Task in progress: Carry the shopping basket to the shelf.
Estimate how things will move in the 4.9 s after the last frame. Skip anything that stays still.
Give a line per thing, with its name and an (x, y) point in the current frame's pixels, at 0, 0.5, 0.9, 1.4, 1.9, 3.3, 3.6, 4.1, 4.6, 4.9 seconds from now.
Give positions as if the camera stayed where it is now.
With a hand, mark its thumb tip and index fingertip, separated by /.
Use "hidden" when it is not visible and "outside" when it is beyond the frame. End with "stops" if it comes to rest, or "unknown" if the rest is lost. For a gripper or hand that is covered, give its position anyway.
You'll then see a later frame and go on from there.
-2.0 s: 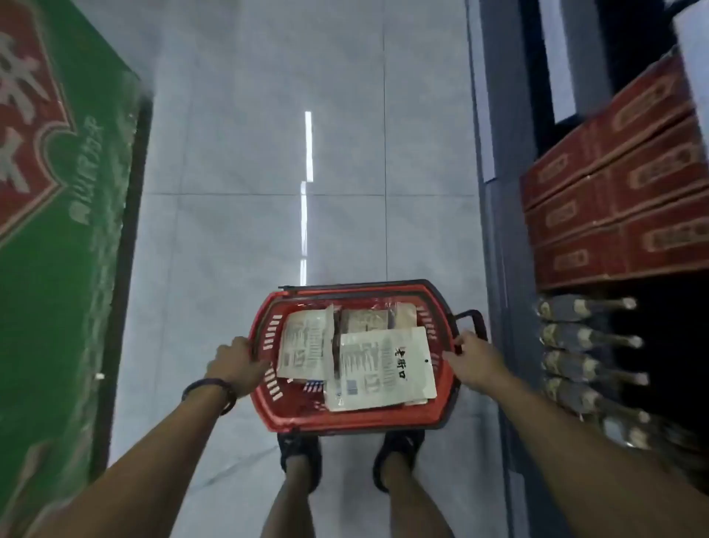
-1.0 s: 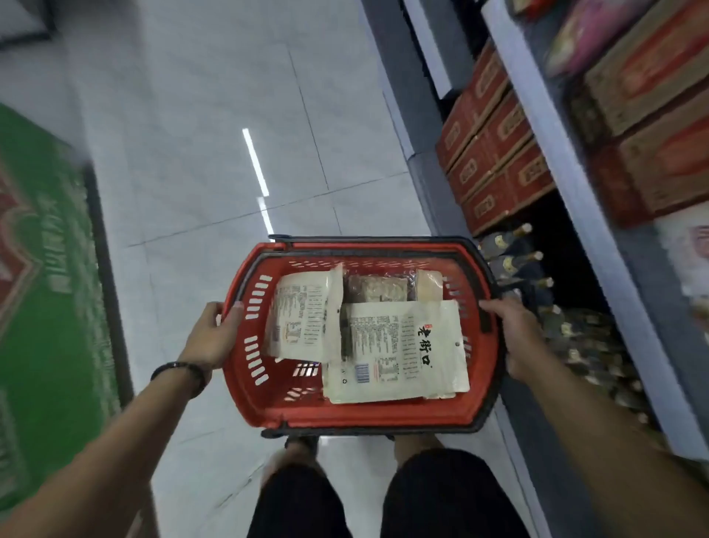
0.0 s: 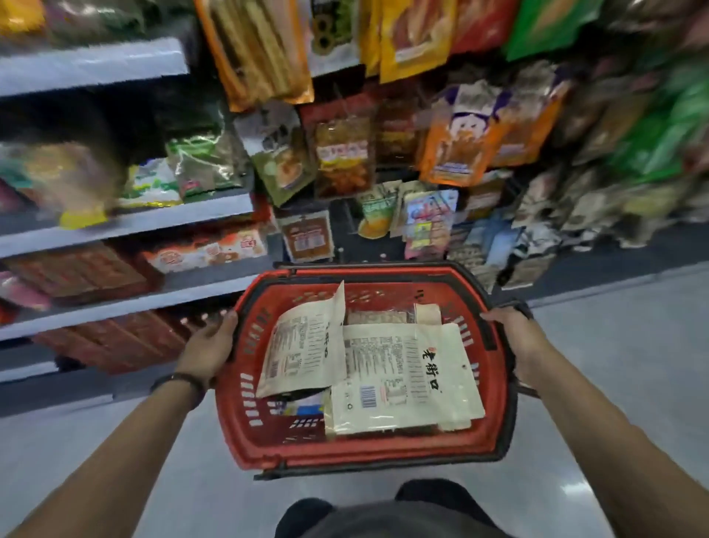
red shopping basket: (363, 368) (642, 364) outside outside outside outside outside outside outside outside
left hand: (236, 305)/(240, 321) (546, 244)/(514, 265) (693, 202)/(661, 225) outside outside outside outside outside outside outside
right hand: (476, 319)/(472, 318) outside outside outside outside outside outside outside outside outside

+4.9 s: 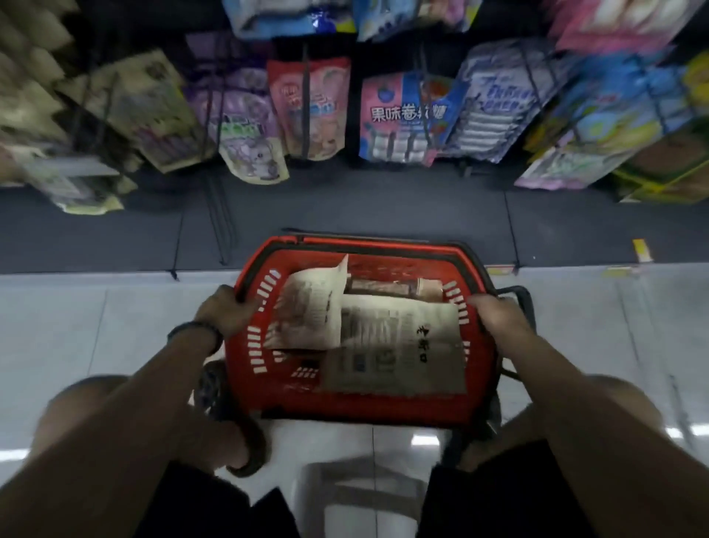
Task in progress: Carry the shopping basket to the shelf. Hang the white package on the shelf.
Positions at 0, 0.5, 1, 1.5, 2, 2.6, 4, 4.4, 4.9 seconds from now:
white snack package: (395, 345) (395, 345) (394, 345) (392, 350) (440, 275) (416, 171) hidden hidden hidden
left hand: (264, 294)/(245, 309) (350, 369)/(345, 356) (404, 322)/(401, 285) (407, 330)/(390, 302) (416, 275)/(419, 248) (351, 197)/(313, 68) unknown
right hand: (463, 296)/(468, 309) (440, 346)/(451, 337) (447, 352)/(450, 341) (448, 342)/(464, 336) (498, 318)/(517, 298) (570, 107)/(517, 110) unknown

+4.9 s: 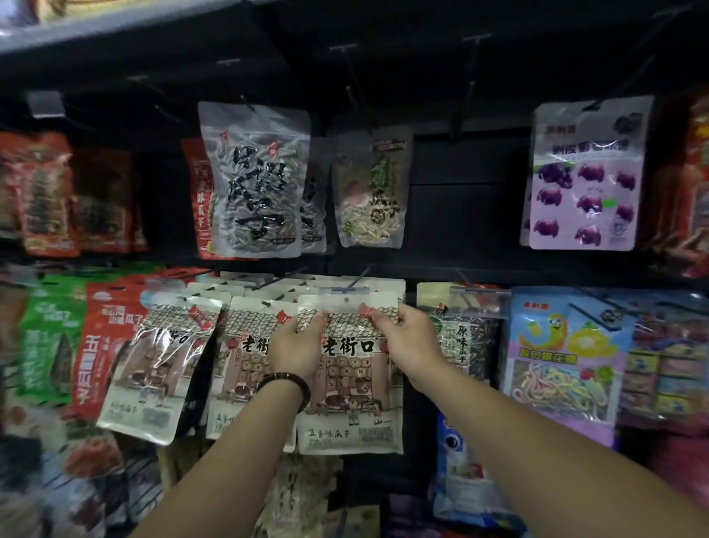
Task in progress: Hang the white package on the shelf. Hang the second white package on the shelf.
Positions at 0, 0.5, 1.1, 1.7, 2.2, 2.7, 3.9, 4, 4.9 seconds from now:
white snack package: (350, 373) (356, 374) (361, 362) stops
left hand: (323, 306)/(296, 310) (339, 328)/(309, 322) (386, 409)/(362, 360) outside outside outside outside outside (456, 525)/(427, 513)
right hand: (375, 309)/(379, 328) (380, 307)/(384, 320) (389, 333)/(403, 325) outside outside outside outside outside (511, 513)/outside

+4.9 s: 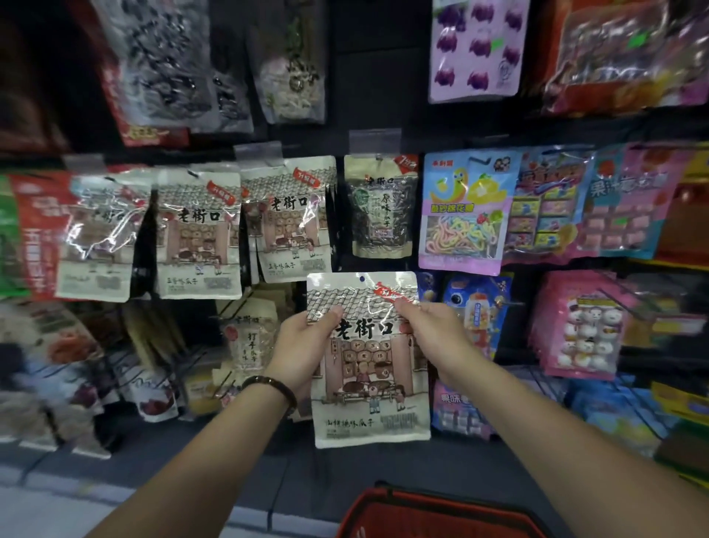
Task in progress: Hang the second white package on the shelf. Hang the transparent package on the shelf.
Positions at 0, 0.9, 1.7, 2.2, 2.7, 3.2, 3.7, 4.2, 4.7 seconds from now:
white snack package: (367, 358) (280, 234) (284, 233) (284, 241) (292, 240) (278, 237) stops
left hand: (345, 297)/(338, 313) (226, 179)/(232, 192) (233, 173)/(237, 190) (243, 175)/(243, 195) (273, 211)/(243, 188) (411, 463)/(408, 467) outside outside outside/(421, 518)
right hand: (395, 298)/(403, 326) (289, 167)/(308, 194) (294, 164)/(309, 196) (298, 171)/(311, 198) (337, 230)/(359, 254) (479, 487)/(493, 521) outside outside outside

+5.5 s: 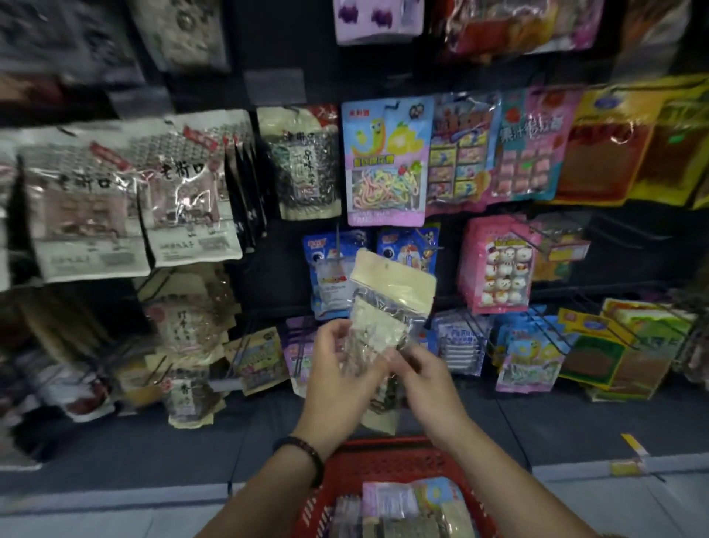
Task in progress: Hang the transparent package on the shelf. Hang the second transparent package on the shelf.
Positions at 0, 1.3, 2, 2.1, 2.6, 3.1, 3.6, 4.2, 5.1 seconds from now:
transparent sunflower seed package: (382, 333) (304, 221) (300, 186) (301, 188) (300, 167) stops
transparent sunflower seed package: (408, 528) (408, 528) (408, 528) (408, 528) (408, 528) (408, 528) (408, 528) outside (402, 506)
left hand: (389, 352)/(357, 325) (265, 149)/(275, 169) (257, 119)/(260, 135) (254, 120)/(263, 144) (323, 193)/(294, 153) (332, 221)/(334, 201) (374, 474)/(380, 458) outside/(394, 534) (398, 535)/(377, 478)
right hand: (387, 354)/(386, 363) (317, 149)/(318, 157) (313, 119)/(315, 132) (314, 117)/(316, 133) (318, 116)/(326, 136) (336, 178)/(347, 193) (409, 434)/(419, 436) outside (417, 503)/(414, 499)

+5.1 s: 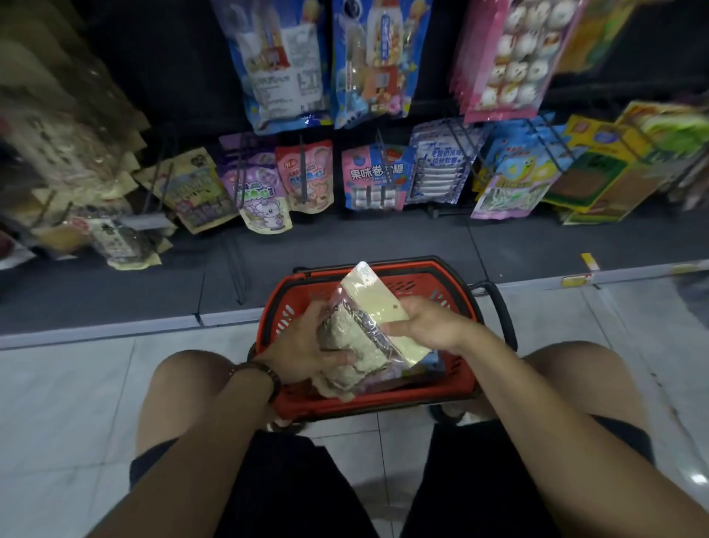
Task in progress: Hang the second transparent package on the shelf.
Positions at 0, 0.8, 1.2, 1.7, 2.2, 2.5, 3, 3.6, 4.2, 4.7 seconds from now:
transparent sunflower seed package: (363, 333) (359, 240) (297, 185) (323, 208) (260, 101) outside outside outside outside outside
left hand: (358, 359)/(338, 310) (342, 233)/(281, 212) (332, 208)/(317, 202) (319, 194)/(306, 177) (218, 44)/(243, 65) outside outside outside outside (285, 153)/(259, 119)
right hand: (380, 329)/(377, 326) (354, 268)/(373, 247) (336, 263)/(338, 237) (346, 167)/(350, 171) (307, 13)/(305, 10) outside outside outside outside (338, 164)/(334, 157)

